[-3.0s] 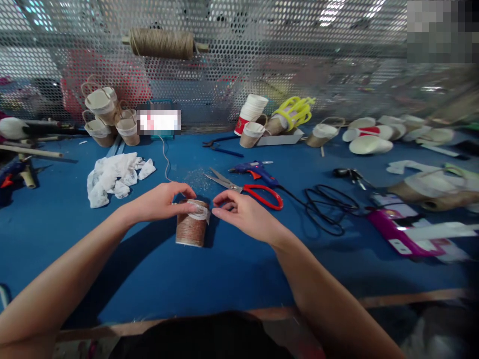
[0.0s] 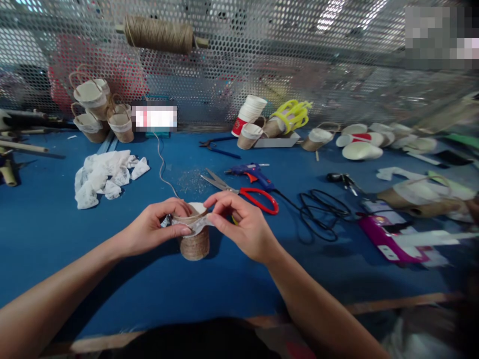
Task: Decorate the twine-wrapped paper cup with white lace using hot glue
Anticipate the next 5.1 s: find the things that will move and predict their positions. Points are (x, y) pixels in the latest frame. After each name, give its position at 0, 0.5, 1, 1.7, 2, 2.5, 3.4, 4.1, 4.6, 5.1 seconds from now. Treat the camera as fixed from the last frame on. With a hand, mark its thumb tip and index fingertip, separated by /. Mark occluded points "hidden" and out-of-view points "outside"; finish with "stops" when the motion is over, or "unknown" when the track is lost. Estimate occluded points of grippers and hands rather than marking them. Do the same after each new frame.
twine-wrapped paper cup: (195, 234) (197, 238) (200, 239) (201, 241) (205, 252) (209, 258) (228, 270) (240, 289) (231, 279) (238, 288)
white lace strip: (195, 226) (195, 230) (196, 229) (196, 221) (201, 226) (202, 229) (214, 231) (231, 291) (195, 280) (192, 261)
left hand: (191, 228)/(185, 229) (190, 230)/(191, 208) (183, 223)/(173, 224) (177, 224)/(166, 230) (178, 227)/(169, 232) (184, 237)/(172, 230) (182, 236)/(178, 234) (196, 262)/(203, 254) (195, 262)/(202, 269) (202, 269)/(190, 232)
right hand: (210, 215)/(217, 220) (209, 217)/(211, 215) (214, 213)/(212, 203) (214, 213)/(212, 203) (219, 212)/(218, 205) (227, 215)/(222, 208) (236, 210)/(229, 205) (236, 218)/(225, 217) (222, 228)/(202, 235) (228, 235)/(204, 240)

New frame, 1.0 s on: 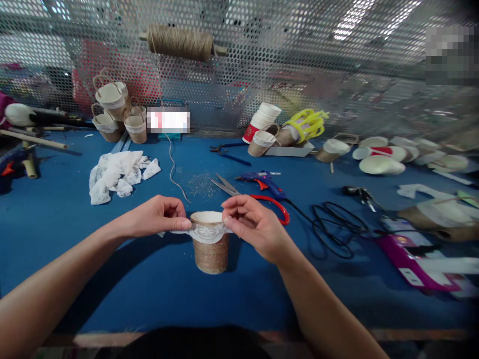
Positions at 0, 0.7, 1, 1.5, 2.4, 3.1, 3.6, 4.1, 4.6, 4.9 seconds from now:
twine-wrapped paper cup: (210, 244) (211, 247) (215, 258) (220, 265) (241, 280) (254, 300) (245, 289) (251, 299) (241, 302) (235, 305)
white lace strip: (206, 233) (207, 226) (212, 232) (214, 235) (227, 238) (244, 302) (207, 286) (204, 266) (203, 271) (252, 283)
left hand: (194, 227)/(182, 227) (188, 227)/(176, 232) (189, 231)/(180, 235) (195, 242)/(182, 233) (194, 240)/(188, 238) (208, 268)/(215, 260) (208, 268)/(214, 276) (214, 275)/(200, 236) (208, 250)/(199, 253) (207, 252)/(210, 254)
right hand: (225, 219)/(223, 209) (226, 219)/(223, 209) (232, 218)/(230, 211) (240, 222)/(235, 215) (251, 218)/(243, 213) (252, 227)/(239, 225) (238, 235)/(213, 240) (244, 243)/(216, 246) (233, 251)/(210, 248) (226, 261)/(204, 252)

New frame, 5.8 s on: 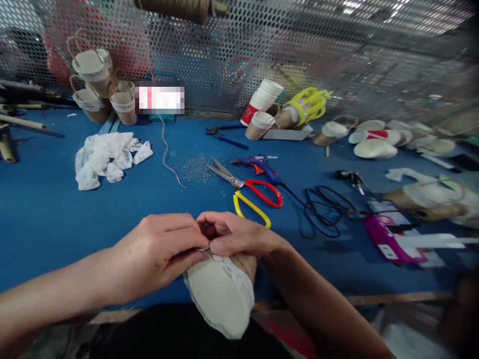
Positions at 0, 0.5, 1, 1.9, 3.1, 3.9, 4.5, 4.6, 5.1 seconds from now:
twine-wrapped paper cup: (223, 289) (223, 283) (217, 270) (210, 271) (202, 256) (196, 204) (200, 206) (202, 210) (208, 209)
white lace strip: (237, 279) (232, 273) (217, 271) (213, 272) (215, 252) (197, 201) (198, 205) (199, 199) (201, 195)
left hand: (204, 250)/(209, 255) (204, 255)/(212, 252) (207, 251)/(208, 255) (208, 244)/(206, 248) (196, 230)/(204, 230) (180, 195)/(171, 190) (188, 202)/(178, 198) (188, 192)/(183, 193) (192, 199)/(190, 203)
right hand: (210, 251)/(195, 237) (201, 248)/(194, 233) (213, 244)/(207, 235) (211, 239)/(208, 240) (214, 239)/(205, 234) (204, 226)/(203, 178) (182, 227)/(197, 175) (187, 221)/(201, 175) (188, 216)/(209, 173)

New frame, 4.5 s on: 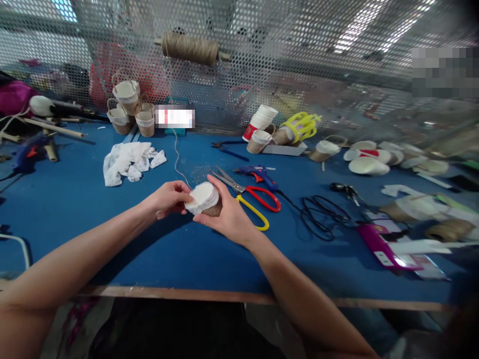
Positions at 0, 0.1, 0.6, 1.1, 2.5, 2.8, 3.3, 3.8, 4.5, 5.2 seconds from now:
twine-wrapped paper cup: (207, 201) (209, 205) (214, 206) (203, 210) (199, 203) (203, 206) (200, 208) (189, 211) stops
white lace strip: (205, 204) (206, 199) (209, 193) (186, 183) (165, 183) stops
blue hot glue gun: (259, 175) (259, 175) (259, 175) (259, 175) (259, 175) (259, 172) (273, 159) (239, 179) (248, 193) (250, 196)
left hand: (197, 199)/(189, 195) (198, 189)/(193, 191) (202, 193)/(200, 196) (188, 171)/(182, 180) (206, 216)/(201, 190) (208, 223)/(205, 192) (200, 226)/(202, 194) (190, 220)/(191, 199) stops
right hand: (193, 217)/(206, 177) (196, 212)/(208, 177) (197, 210)/(215, 177) (194, 235)/(207, 174) (247, 169)/(250, 164) (257, 174)/(260, 170) (265, 172)/(267, 167) (232, 205)/(227, 204) (240, 214)/(247, 222) (241, 216)/(252, 224)

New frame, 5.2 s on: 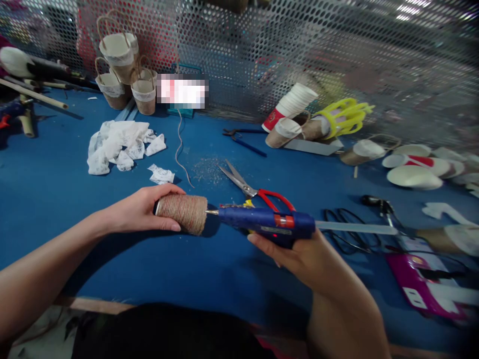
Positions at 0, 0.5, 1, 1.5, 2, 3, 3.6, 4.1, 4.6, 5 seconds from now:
blue hot glue gun: (268, 221) (265, 220) (262, 213) (260, 214) (264, 214) (272, 213) (270, 214) (271, 218) (271, 219) (275, 213)
left hand: (181, 226)/(187, 200) (181, 227)/(187, 199) (181, 228)/(186, 199) (179, 230)/(186, 199) (180, 225)/(185, 193) stops
right hand: (248, 234)/(260, 247) (246, 233)/(271, 253) (244, 228)/(257, 239) (244, 229)/(252, 235) (248, 231)/(256, 239) (250, 227)/(255, 235) (251, 230)/(250, 232) (251, 236)/(252, 236) (250, 236)/(251, 237) (253, 228)/(255, 235)

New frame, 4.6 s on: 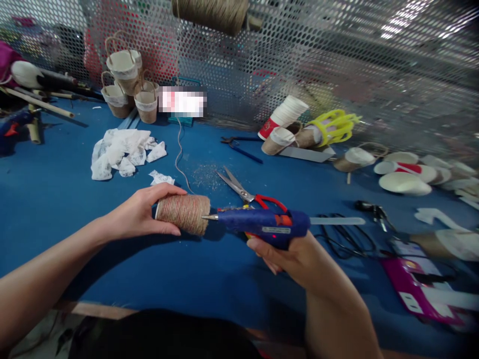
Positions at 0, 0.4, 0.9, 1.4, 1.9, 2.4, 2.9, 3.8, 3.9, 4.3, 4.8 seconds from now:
twine-wrapped paper cup: (184, 213) (184, 216) (186, 219) (183, 211) (185, 214) (185, 212) (183, 210) (195, 216) stops
blue hot glue gun: (266, 223) (271, 217) (271, 218) (270, 225) (273, 219) (271, 220) (271, 218) (284, 168) (283, 168) (274, 168) (265, 168)
left hand: (180, 230)/(185, 195) (181, 233)/(186, 198) (181, 237)/(186, 200) (181, 228)/(183, 195) (182, 233)/(185, 196) (183, 230)/(185, 194) (182, 229)/(183, 192) (191, 233)/(191, 197) (192, 234)/(192, 197) (197, 231)/(187, 207) (199, 231)/(187, 213)
right hand: (247, 239)/(248, 241) (250, 232)/(252, 238) (250, 232)/(253, 240) (249, 240)/(252, 242) (251, 234)/(256, 243) (250, 233)/(255, 240) (247, 233)/(255, 241) (276, 177)/(273, 181) (274, 178)/(273, 179) unknown

